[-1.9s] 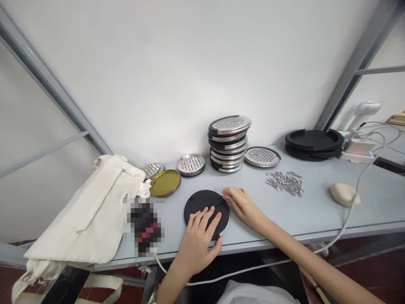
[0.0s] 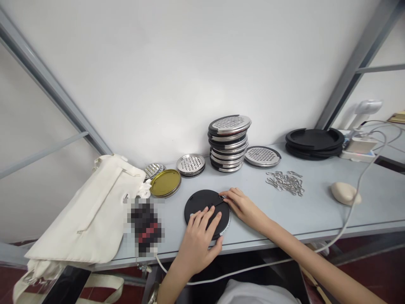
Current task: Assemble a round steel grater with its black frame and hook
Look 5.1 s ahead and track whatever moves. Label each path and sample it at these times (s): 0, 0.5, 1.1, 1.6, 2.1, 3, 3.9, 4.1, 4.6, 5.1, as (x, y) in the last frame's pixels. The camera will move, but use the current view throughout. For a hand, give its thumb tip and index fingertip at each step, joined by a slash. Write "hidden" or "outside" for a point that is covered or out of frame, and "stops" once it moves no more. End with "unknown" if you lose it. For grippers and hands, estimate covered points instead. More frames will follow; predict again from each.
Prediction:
right hand: (226, 198)/(218, 197) (225, 199)/(217, 197) (226, 199)/(219, 196) (226, 199)/(220, 197) (226, 199)/(220, 197) (227, 197)/(226, 198) (227, 197)/(225, 201) (227, 198)/(225, 201) (227, 198)/(218, 196) (226, 200)/(218, 196)

